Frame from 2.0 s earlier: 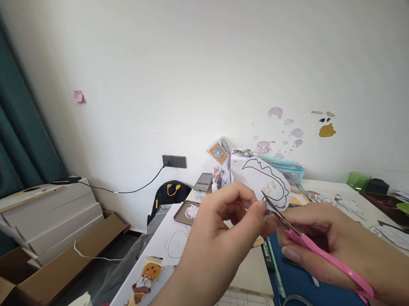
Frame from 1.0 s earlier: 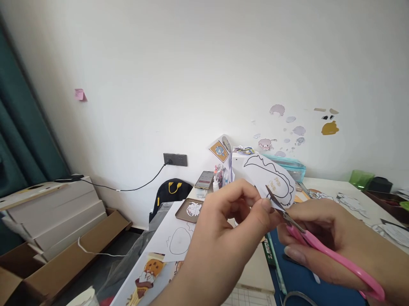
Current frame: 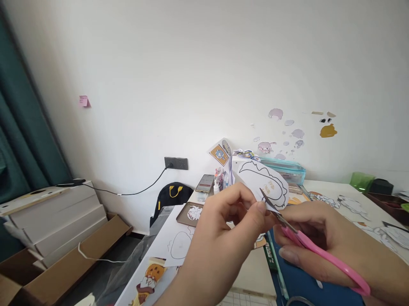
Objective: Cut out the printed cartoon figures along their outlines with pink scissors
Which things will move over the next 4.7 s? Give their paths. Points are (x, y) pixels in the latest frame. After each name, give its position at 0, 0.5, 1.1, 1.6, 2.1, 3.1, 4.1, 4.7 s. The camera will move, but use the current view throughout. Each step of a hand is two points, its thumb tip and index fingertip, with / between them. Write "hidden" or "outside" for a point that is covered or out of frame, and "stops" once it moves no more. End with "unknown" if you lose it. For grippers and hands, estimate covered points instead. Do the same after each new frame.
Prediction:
small pink-handled scissors: (299, 235) (298, 235) (297, 234) (298, 234) (291, 232) (292, 232) (300, 202) (239, 268)
white paper cutout with scalloped cartoon outline: (265, 184) (264, 184) (263, 184) (263, 184) (259, 185) (261, 184) (248, 183) (196, 250)
left hand: (265, 200)/(259, 224) (263, 202)/(259, 227) (265, 201)/(261, 227) (265, 204)/(260, 229) (260, 200)/(258, 223) (266, 202)/(263, 229) (241, 196)/(237, 206) (196, 266)/(195, 280)
right hand: (282, 253)/(309, 252) (281, 257)/(307, 252) (280, 259)/(303, 255) (279, 258)/(305, 253) (274, 247)/(298, 248) (277, 252)/(300, 250) (269, 205)/(252, 187) (209, 292)/(201, 238)

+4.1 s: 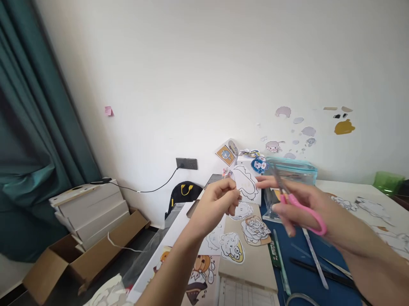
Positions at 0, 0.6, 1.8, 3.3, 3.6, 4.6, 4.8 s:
small pink-handled scissors: (293, 201) (233, 256) (270, 249) (292, 243) (300, 232) (244, 197) (240, 199)
white paper cutout with scalloped cartoon outline: (245, 183) (198, 239) (245, 236) (261, 225) (259, 207) (236, 177) (236, 176)
left hand: (239, 195)/(234, 204) (198, 252)/(198, 264) (193, 254)/(194, 250) (261, 237)/(262, 222) (260, 213)/(252, 214) (242, 180)/(241, 189) (241, 178)/(238, 190)
right hand: (263, 203)/(251, 187) (206, 270)/(203, 230) (251, 238)/(249, 238) (272, 238)/(263, 225) (278, 224)/(275, 220) (236, 194)/(236, 198) (230, 198)/(232, 203)

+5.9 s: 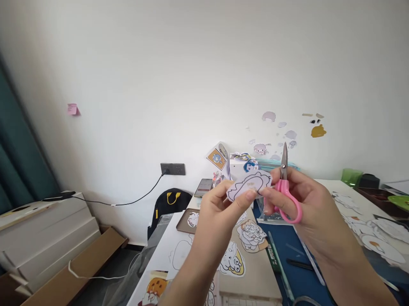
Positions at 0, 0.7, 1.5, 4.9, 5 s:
small pink-handled scissors: (284, 187) (272, 206) (277, 235) (280, 240) (280, 240)
white paper cutout with scalloped cartoon outline: (249, 184) (248, 210) (242, 224) (244, 235) (244, 235)
left hand: (254, 190)/(253, 192) (248, 195)/(251, 205) (243, 198)/(235, 219) (239, 209)/(237, 229) (239, 210)/(236, 229)
right hand: (261, 186)/(271, 185) (254, 223)/(264, 212) (263, 255)/(266, 251) (266, 244)/(283, 261) (266, 243)/(284, 259)

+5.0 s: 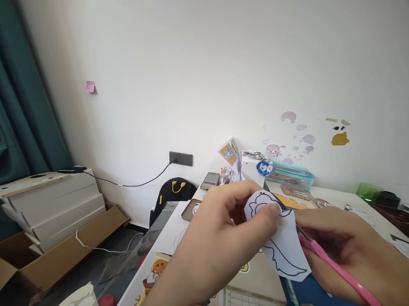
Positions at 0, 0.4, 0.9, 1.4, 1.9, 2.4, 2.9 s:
small pink-handled scissors: (312, 245) (312, 245) (313, 246) (313, 247) (313, 245) (313, 245) (302, 231)
white paper cutout with scalloped cartoon outline: (280, 234) (277, 236) (276, 238) (276, 239) (275, 239) (274, 239) (270, 214)
left hand: (274, 207)/(269, 227) (273, 210)/(269, 231) (273, 210)/(266, 229) (273, 215)/(265, 236) (271, 215)/(263, 237) (272, 214)/(263, 236) (274, 195)/(272, 210)
right hand: (292, 246)/(317, 266) (296, 250)/(324, 262) unknown

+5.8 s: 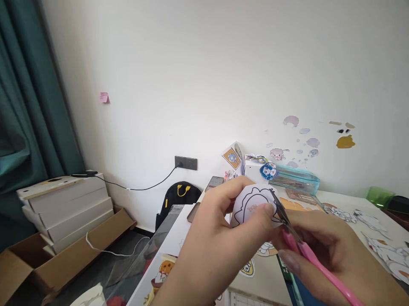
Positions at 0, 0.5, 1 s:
right hand: (279, 252)/(280, 257) (278, 240)/(288, 260) (276, 251)/(301, 261)

